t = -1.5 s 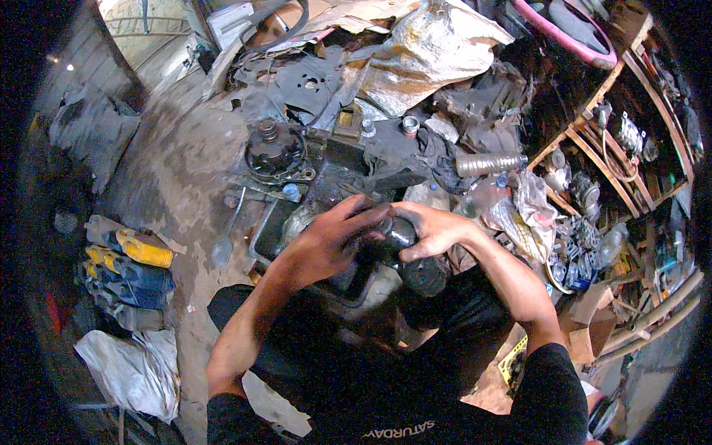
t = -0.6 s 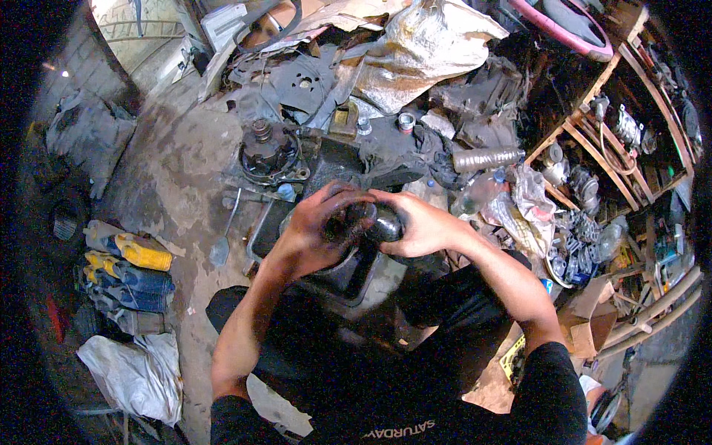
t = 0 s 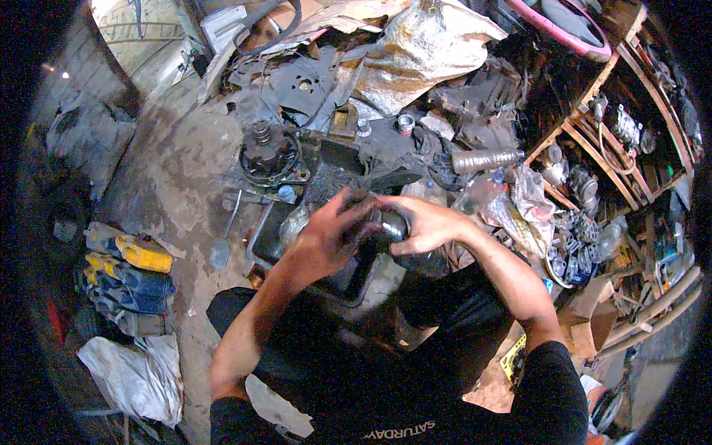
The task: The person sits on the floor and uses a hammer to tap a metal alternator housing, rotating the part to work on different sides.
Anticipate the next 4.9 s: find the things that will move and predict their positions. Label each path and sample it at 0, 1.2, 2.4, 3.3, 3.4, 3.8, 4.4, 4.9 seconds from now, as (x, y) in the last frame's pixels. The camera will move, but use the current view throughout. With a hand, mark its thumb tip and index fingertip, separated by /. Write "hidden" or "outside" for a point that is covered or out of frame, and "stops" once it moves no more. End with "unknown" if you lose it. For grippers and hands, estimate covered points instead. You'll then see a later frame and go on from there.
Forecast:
dark plastic bottle: (400, 234) (400, 191) (393, 184) stops
small blue cap: (287, 194) (287, 194) (348, 198) (495, 176) (493, 177) (495, 178) hidden hidden
left hand: (368, 225)/(379, 196) (371, 229)/(375, 194) (354, 205)/(351, 187) (499, 182)/(496, 160) (495, 185)/(494, 166) (487, 188)/(491, 173) (482, 186)/(486, 172) (480, 190)/(483, 173)
right hand: (393, 249)/(369, 198) (394, 183)/(410, 172) (433, 158)/(435, 154) (504, 177)/(505, 174) (503, 181)/(504, 177) (500, 180)/(500, 172) (501, 180)/(499, 177) (497, 181)/(497, 177)

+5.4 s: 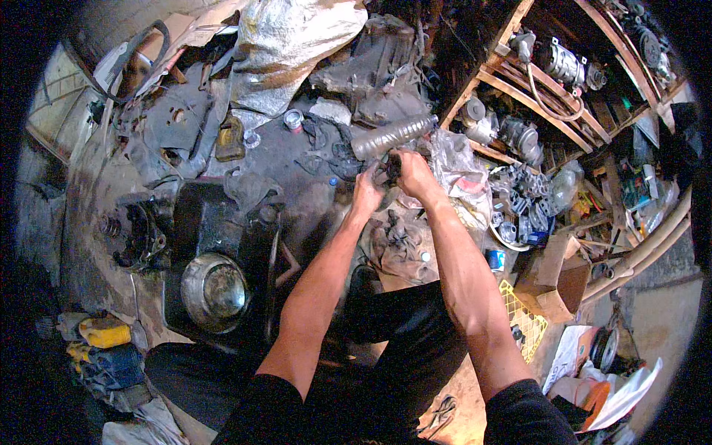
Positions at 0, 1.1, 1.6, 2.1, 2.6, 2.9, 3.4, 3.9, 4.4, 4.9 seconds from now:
dark plastic bottle: (264, 217) (264, 217) (264, 217) (264, 217) (264, 217) (264, 217) (264, 217) (264, 217) (268, 217) (234, 230)
left hand: (383, 184)/(382, 161) (388, 184)/(383, 162) (379, 186)/(376, 162) (392, 189)/(388, 166) (401, 190)/(389, 163) (398, 188)/(385, 165) (385, 190)/(379, 159) (283, 274)/(284, 252) (248, 262)/(229, 221) (230, 246)/(212, 218)
right hand: (400, 172)/(394, 155) (409, 169)/(405, 163) (397, 172)/(397, 164) (399, 177)/(403, 171) (402, 169)/(416, 174) (404, 172)/(406, 171) (402, 172)/(411, 172) (362, 149)/(369, 133) (283, 214)/(286, 196) (239, 237)/(228, 215)

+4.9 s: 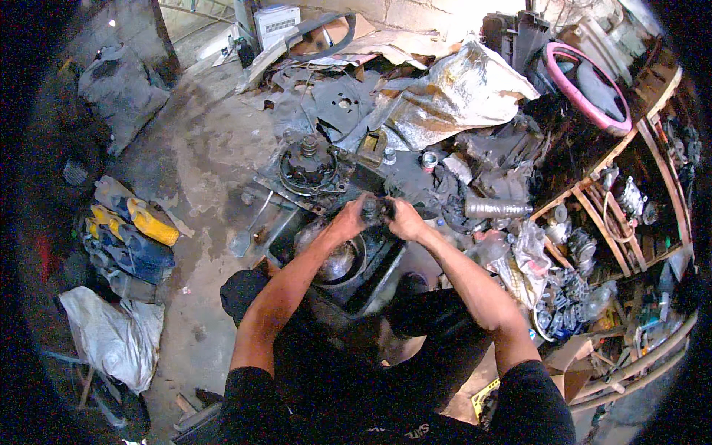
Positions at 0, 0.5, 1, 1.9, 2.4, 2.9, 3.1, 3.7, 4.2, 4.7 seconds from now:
dark plastic bottle: (380, 214) (371, 215) (382, 218) (395, 266) (397, 268) (400, 268) (398, 267) (396, 267) (397, 263) (402, 260)
round metal bowl: (332, 256) (332, 256) (329, 251) (330, 231) (337, 233) stops
left hand: (375, 222)/(375, 195) (373, 210)/(361, 197) (308, 245)/(300, 230) (307, 238)/(294, 228) (308, 240)/(307, 231) (306, 242)/(309, 233) (307, 242)/(310, 233) (314, 241)/(312, 232) (318, 242)/(312, 234) (312, 237)/(305, 231)
right hand: (383, 221)/(381, 201) (362, 234)/(377, 198) (381, 239)/(384, 188) (377, 260)/(384, 247) (373, 264)/(378, 245) (374, 266)/(380, 246) (373, 265)/(379, 244) (378, 267)/(382, 251) (384, 265)/(381, 235) (389, 257)/(395, 230)

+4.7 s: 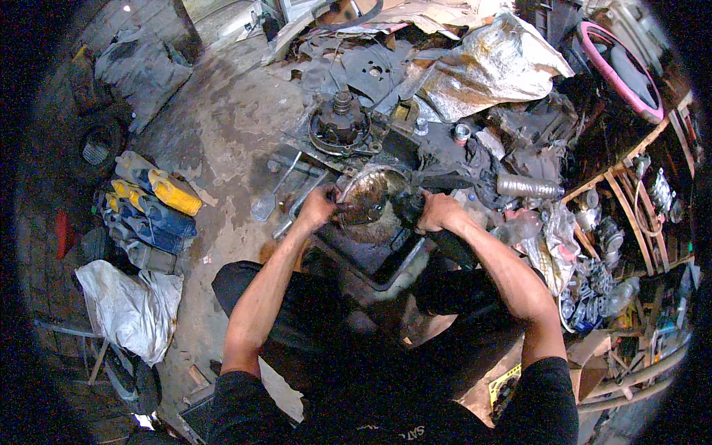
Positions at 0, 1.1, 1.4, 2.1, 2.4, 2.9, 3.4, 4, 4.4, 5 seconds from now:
dark plastic bottle: (436, 231) (437, 237) (434, 235) (428, 167) (413, 178) (400, 179) stops
round metal bowl: (373, 204) (371, 200) (367, 199) (358, 209) (357, 208) (348, 207) (354, 206) (349, 208) (355, 207) (344, 207)
dirty grey rag: hidden hidden hidden hidden hidden hidden (446, 179) (465, 150) hidden hidden
left hand: (344, 202)/(337, 196) (336, 203)/(335, 196) (336, 201)/(334, 192) (334, 204)/(326, 191) (332, 201)/(323, 189) (329, 195)/(317, 186) (329, 197)/(320, 179) (324, 194)/(322, 176) (329, 198)/(329, 181) (322, 196)/(329, 177)
right hand: (423, 227)/(430, 199) (424, 236)/(431, 210) (420, 238)/(425, 214) (413, 177)/(434, 150) (404, 194)/(420, 161) (401, 197)/(418, 161) (453, 182)/(461, 178) (471, 165)/(489, 148) (436, 208)/(433, 192) (431, 193)/(436, 196)

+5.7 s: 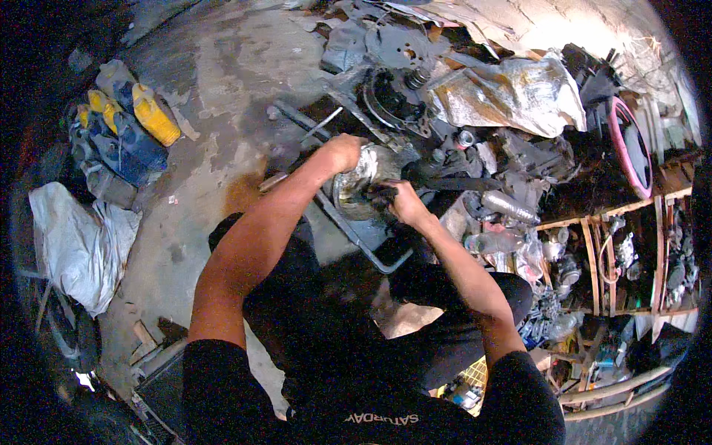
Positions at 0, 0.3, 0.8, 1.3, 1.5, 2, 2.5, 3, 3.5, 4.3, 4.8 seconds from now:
dark-handled brush: (384, 196) (358, 192) (361, 193) (360, 192) (374, 197) (357, 198) (413, 168) (446, 118) (464, 114) (426, 146) (420, 164)
left hand: (356, 156)/(364, 147) (349, 159)/(358, 150) (353, 162)/(355, 155) (351, 161)/(348, 158) (362, 160)/(363, 154) (349, 161)/(346, 158) (349, 159)/(351, 136) (418, 110)/(402, 63) (403, 105)/(405, 71) (400, 102)/(400, 73) (404, 106)/(399, 79)
right hand: (386, 199)/(379, 190) (368, 192)/(365, 193) (371, 197)/(363, 192) (372, 201)/(360, 195) (376, 198)/(375, 191) (361, 199)/(359, 195) (396, 190)/(397, 178) (439, 134)/(442, 120) (443, 125)/(445, 114) (426, 159)/(416, 128) (420, 169)/(410, 145)

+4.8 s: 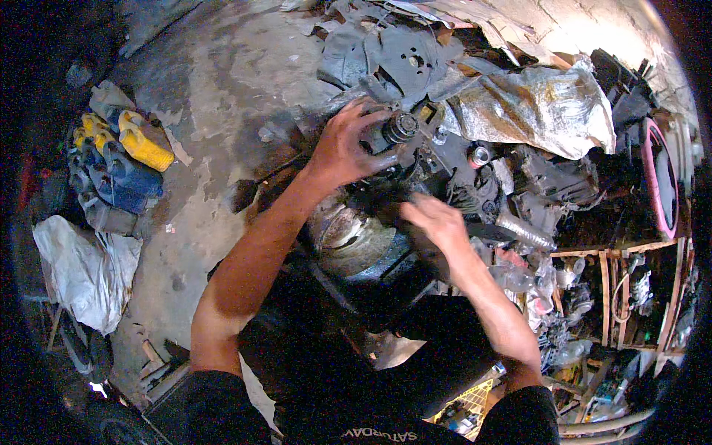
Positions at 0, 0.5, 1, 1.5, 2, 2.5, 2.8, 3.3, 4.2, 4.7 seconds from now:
dark-handled brush: (414, 228) (439, 192) (440, 187) (423, 225) (443, 235) (423, 229) (456, 202) (464, 181) (440, 197) (423, 211)
left hand: (397, 150)/(388, 114) (393, 143)/(383, 110) (394, 145)/(386, 111) (395, 148)/(386, 111) (398, 148)/(390, 110) (394, 151)/(383, 111) (395, 151)/(387, 113) (391, 149)/(386, 114) (383, 150)/(380, 108) (374, 151)/(371, 112)
right hand: (413, 232)/(401, 205) (419, 203)/(420, 185) (427, 198)/(431, 170) (419, 229)/(406, 194) (436, 226)/(419, 199) (429, 233)/(413, 211) (450, 215)/(441, 184) (447, 195)/(443, 170) (424, 197)/(428, 175) (412, 212)/(411, 183)

